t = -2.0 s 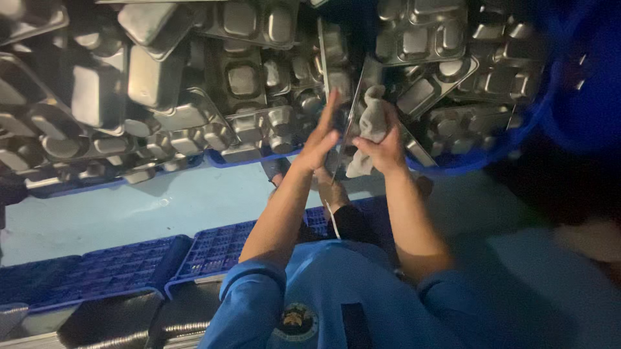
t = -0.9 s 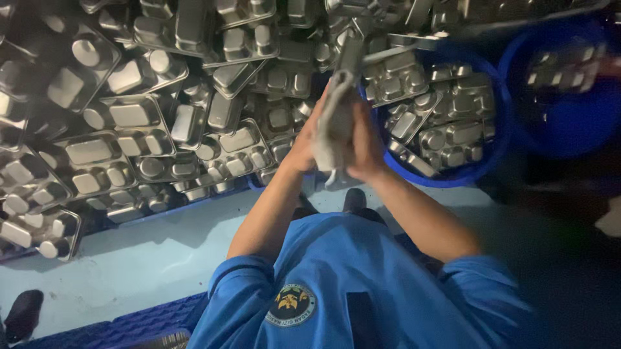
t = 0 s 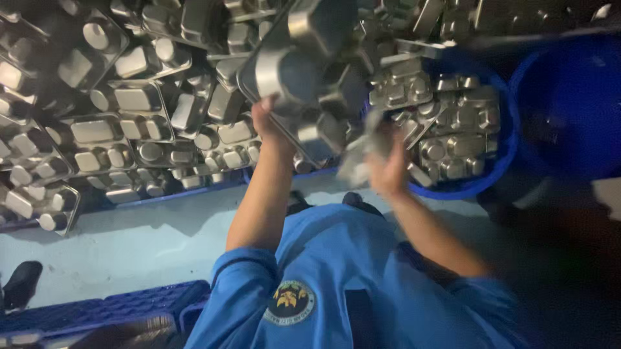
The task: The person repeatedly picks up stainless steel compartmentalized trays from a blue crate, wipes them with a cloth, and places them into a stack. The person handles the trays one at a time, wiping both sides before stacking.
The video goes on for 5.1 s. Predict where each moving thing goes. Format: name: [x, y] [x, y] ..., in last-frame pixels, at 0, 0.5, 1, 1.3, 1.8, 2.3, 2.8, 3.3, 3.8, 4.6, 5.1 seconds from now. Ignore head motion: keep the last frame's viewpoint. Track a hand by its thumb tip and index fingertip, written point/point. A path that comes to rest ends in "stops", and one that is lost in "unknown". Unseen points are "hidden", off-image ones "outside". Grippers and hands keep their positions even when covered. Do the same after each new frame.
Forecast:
gray wiping cloth: [363, 152] [359, 109] [359, 142] [349, 109] [360, 79] [418, 63] [374, 65] [390, 128] [387, 102] [390, 95] [381, 113]
steel compartment tray: [309, 78] [332, 82] [302, 84] [296, 73] [305, 87] [327, 96] [348, 106] [313, 75] [335, 82] [319, 104] [329, 126]
left hand: [263, 100]/[278, 96] [300, 141]/[310, 105] [254, 128]/[270, 86] [265, 118]/[269, 82] [252, 136]/[258, 90] [264, 152]/[281, 109] [326, 174]/[345, 104] [249, 140]/[258, 90] [349, 167]/[376, 124] [287, 134]/[285, 109] [300, 143]/[295, 104]
right hand: [355, 162]/[371, 132] [341, 121]/[351, 82] [375, 122]/[366, 112] [354, 128]/[356, 101] [372, 95]/[365, 90] [450, 67]/[427, 53] [377, 91]/[397, 50] [371, 76]/[372, 61] [381, 83]/[377, 73] [384, 90]/[415, 73] [356, 103]/[364, 83]

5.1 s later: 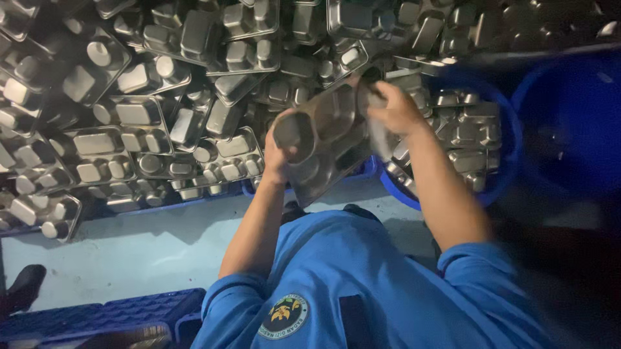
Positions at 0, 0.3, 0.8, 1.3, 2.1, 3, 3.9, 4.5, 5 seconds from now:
gray wiping cloth: [376, 121] [362, 99] [340, 121] [320, 127] [417, 96] [349, 156] [348, 137] [344, 103] [279, 192]
steel compartment tray: [325, 134] [326, 119] [332, 109] [334, 97] [305, 89] [321, 95] [329, 109] [276, 130] [157, 122]
left hand: [296, 150]/[292, 112] [310, 151]/[307, 112] [306, 124]/[304, 93] [297, 117]/[296, 84] [278, 137]/[280, 73] [274, 138]/[278, 87] [280, 149]/[279, 115] [231, 173]/[234, 128] [157, 206]/[142, 173]
right hand: [352, 111]/[360, 91] [313, 157]/[331, 119] [284, 181]/[294, 120] [328, 123]/[330, 113] [398, 113]/[412, 96] [372, 124]/[366, 108] [346, 142]/[346, 128] [346, 90]/[353, 94] [264, 146]/[265, 143]

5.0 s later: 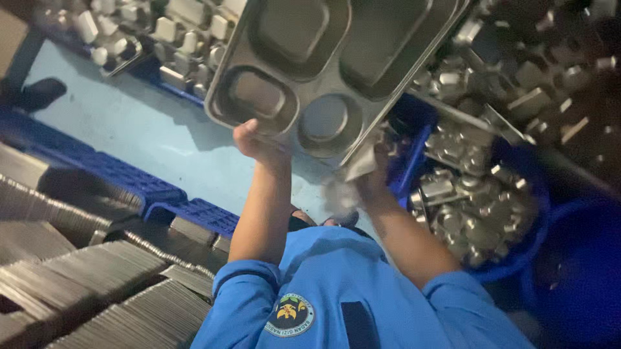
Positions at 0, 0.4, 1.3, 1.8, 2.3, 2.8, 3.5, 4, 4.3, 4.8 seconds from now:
gray wiping cloth: [349, 179] [265, 161] outside [67, 253] [251, 130] [346, 111] [349, 132] [382, 149] [384, 173] [394, 197]
steel compartment tray: [330, 58] [183, 72] outside outside hidden hidden hidden hidden hidden hidden
steel compartment tray: hidden hidden hidden hidden hidden hidden [370, 104] [370, 104] [374, 125] [408, 150]
left hand: [253, 125]/[259, 86] [156, 171]/[132, 116] outside [30, 300]/[25, 276] [234, 126]/[236, 123] [313, 120]/[314, 113] [351, 138]/[353, 141] [360, 143]/[362, 129] [360, 120]/[356, 114] [403, 160]/[405, 154]
right hand: [369, 131]/[368, 126] [283, 131]/[283, 124] outside [65, 242]/[44, 240] [265, 117]/[247, 108] [346, 102]/[344, 101] [356, 165]/[356, 164] [389, 163]/[381, 153] [379, 187]/[382, 182] [400, 206]/[397, 198]

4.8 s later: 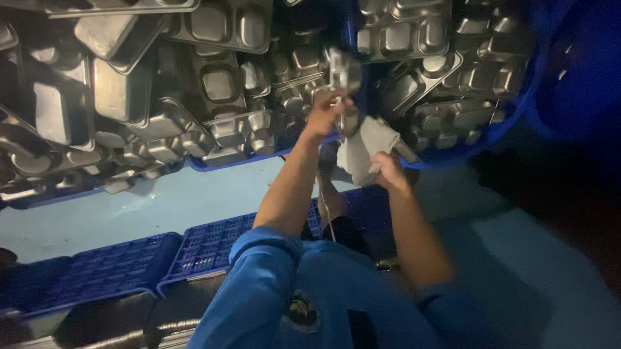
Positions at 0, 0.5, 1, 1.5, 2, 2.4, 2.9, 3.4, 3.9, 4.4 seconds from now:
gray wiping cloth: [365, 148] [380, 130] [319, 155] [277, 227] outside outside outside outside outside [360, 277]
steel compartment tray: [342, 92] [331, 105] [270, 181] [220, 199] outside outside outside outside hidden outside
left hand: [345, 103]/[343, 88] [343, 130]/[343, 105] [305, 234]/[271, 141] [166, 208]/[208, 167] outside/[174, 267] outside outside/[7, 318] outside unknown
right hand: [379, 155]/[370, 145] [386, 141]/[372, 129] [308, 180]/[299, 141] [287, 258]/[272, 153] outside outside/[135, 338] outside outside [213, 332]/[209, 293] [352, 247]/[429, 195]

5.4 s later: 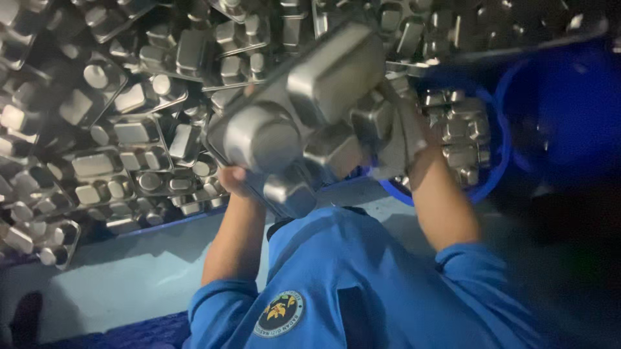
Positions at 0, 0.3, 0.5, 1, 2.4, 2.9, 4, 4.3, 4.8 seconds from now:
gray wiping cloth: [400, 136] [324, 205] [377, 151] [417, 134] [357, 144] [296, 105] [327, 133] [379, 65] [380, 82]
steel compartment tray: [306, 121] [301, 86] [308, 91] [310, 119] [303, 85] [343, 114] [330, 115] [312, 117] [317, 122]
left hand: [238, 168]/[258, 107] [265, 150]/[286, 103] [251, 152]/[275, 107] [220, 157]/[249, 120] [252, 129]/[263, 113] [277, 126]/[289, 110] [290, 153]/[293, 106] [268, 132]/[264, 101] [278, 146]/[281, 111]
right hand: [409, 63]/[397, 47] [371, 108]/[362, 92] [390, 88]/[384, 71] [412, 92]/[412, 78] [346, 133]/[364, 110] [280, 178]/[276, 111] [314, 150]/[324, 112] [355, 91]/[375, 59] [359, 93]/[369, 72]

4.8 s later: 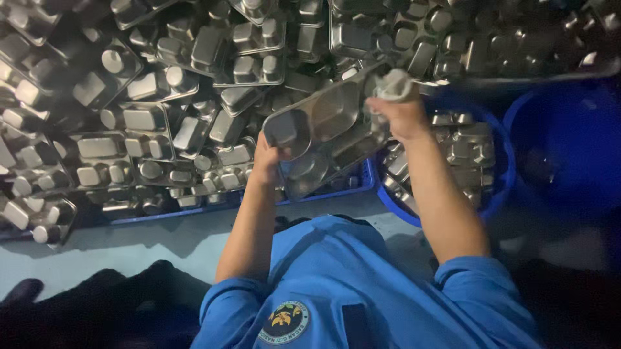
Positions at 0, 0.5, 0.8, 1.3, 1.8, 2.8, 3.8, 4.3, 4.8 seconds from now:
gray wiping cloth: [390, 92] [345, 131] [351, 113] [338, 129] [316, 149] [410, 125] [408, 160] [419, 103] [246, 202]
steel compartment tray: [325, 128] [328, 98] [313, 110] [311, 112] [322, 97] [337, 67] [413, 80] [347, 62] [182, 229]
left hand: [285, 149]/[290, 113] [278, 143]/[274, 121] [286, 153]/[277, 117] [281, 157]/[274, 118] [309, 135]/[290, 102] [283, 88]/[296, 70] [326, 105]/[349, 83] [324, 123]/[299, 95] [213, 274]/[187, 270]
right hand: [369, 102]/[379, 81] [324, 160]/[352, 119] [335, 131]/[347, 99] [332, 141]/[333, 125] [300, 189]/[301, 158] [395, 137]/[403, 117] [409, 165]/[414, 143] [399, 112]/[397, 104] [245, 216]/[239, 200]

